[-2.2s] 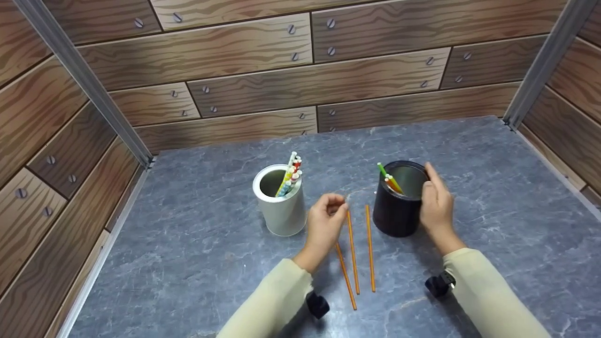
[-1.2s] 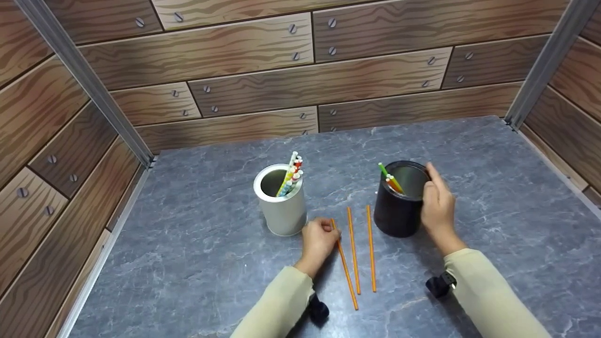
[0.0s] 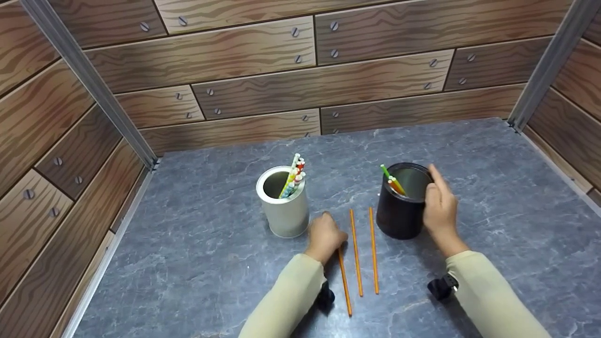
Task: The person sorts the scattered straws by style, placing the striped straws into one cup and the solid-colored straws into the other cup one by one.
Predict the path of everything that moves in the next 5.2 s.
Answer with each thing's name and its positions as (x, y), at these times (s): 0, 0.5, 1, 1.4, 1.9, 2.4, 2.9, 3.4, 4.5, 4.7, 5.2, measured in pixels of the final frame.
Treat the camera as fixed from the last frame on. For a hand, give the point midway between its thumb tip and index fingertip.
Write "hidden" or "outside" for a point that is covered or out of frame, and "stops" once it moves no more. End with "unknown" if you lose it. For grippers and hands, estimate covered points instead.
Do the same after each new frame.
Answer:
solid orange straw: (343, 268) (339, 265) (347, 261) (352, 245) (361, 221) (362, 202) (355, 185) (365, 187) (393, 193) (392, 193) (407, 192)
left hand: (346, 235) (341, 231) (341, 225) (341, 212) (338, 198) (333, 189) (331, 188) (346, 193) (369, 205) (368, 206) (369, 200)

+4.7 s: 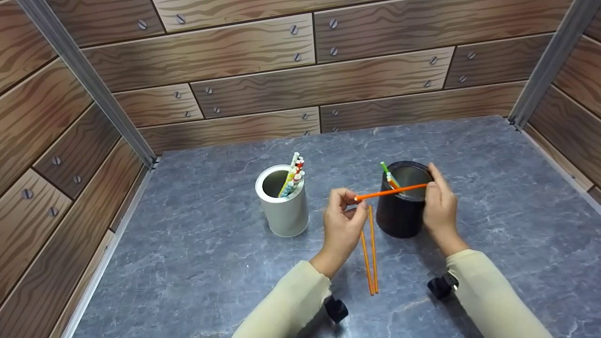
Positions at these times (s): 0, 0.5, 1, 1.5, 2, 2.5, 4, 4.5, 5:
solid orange straw: (392, 192) (408, 191) stops
solid orange straw: (365, 252) (365, 252) (365, 252) (365, 252) (365, 252) (364, 251) (354, 252) (354, 248) (347, 212)
left hand: (368, 205) (369, 198) (370, 203) (368, 218) (366, 234) (366, 235) (356, 230) (351, 230) (342, 207)

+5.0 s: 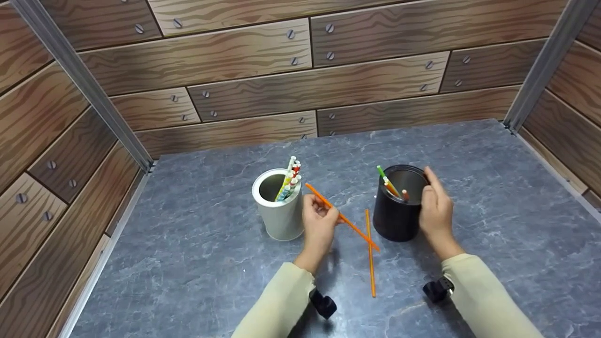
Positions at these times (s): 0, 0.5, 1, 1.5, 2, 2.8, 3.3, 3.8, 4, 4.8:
solid orange straw: (343, 217) (341, 196) (345, 185) (360, 185) (367, 189) hidden hidden hidden hidden hidden
left hand: (339, 211) (338, 196) (341, 185) (355, 186) (361, 191) (367, 197) (369, 203) (372, 220) (373, 227) (372, 233)

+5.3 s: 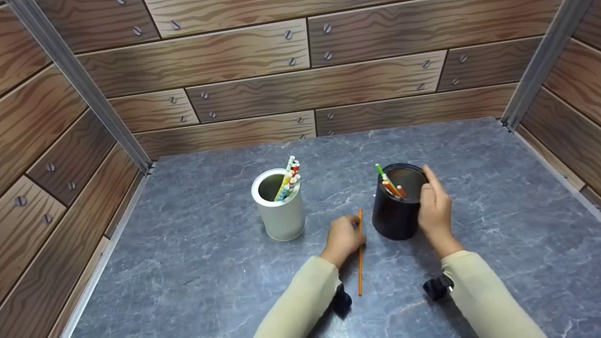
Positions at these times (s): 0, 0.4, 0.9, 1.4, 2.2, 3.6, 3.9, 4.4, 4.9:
solid orange straw: (361, 253) (357, 255) (355, 250) (350, 247) (380, 275) (373, 275) (371, 271) (359, 265) (358, 210)
left hand: (367, 234) (369, 238) (365, 230) (360, 227) (365, 226) (380, 241) (374, 242) (363, 235) (344, 192)

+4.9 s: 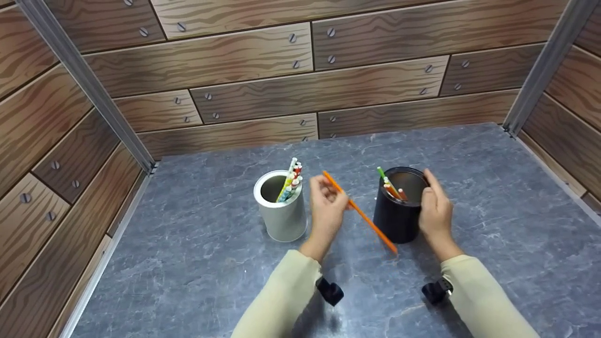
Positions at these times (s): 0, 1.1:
solid orange straw: (360, 212) (366, 183)
left hand: (346, 194) (352, 180)

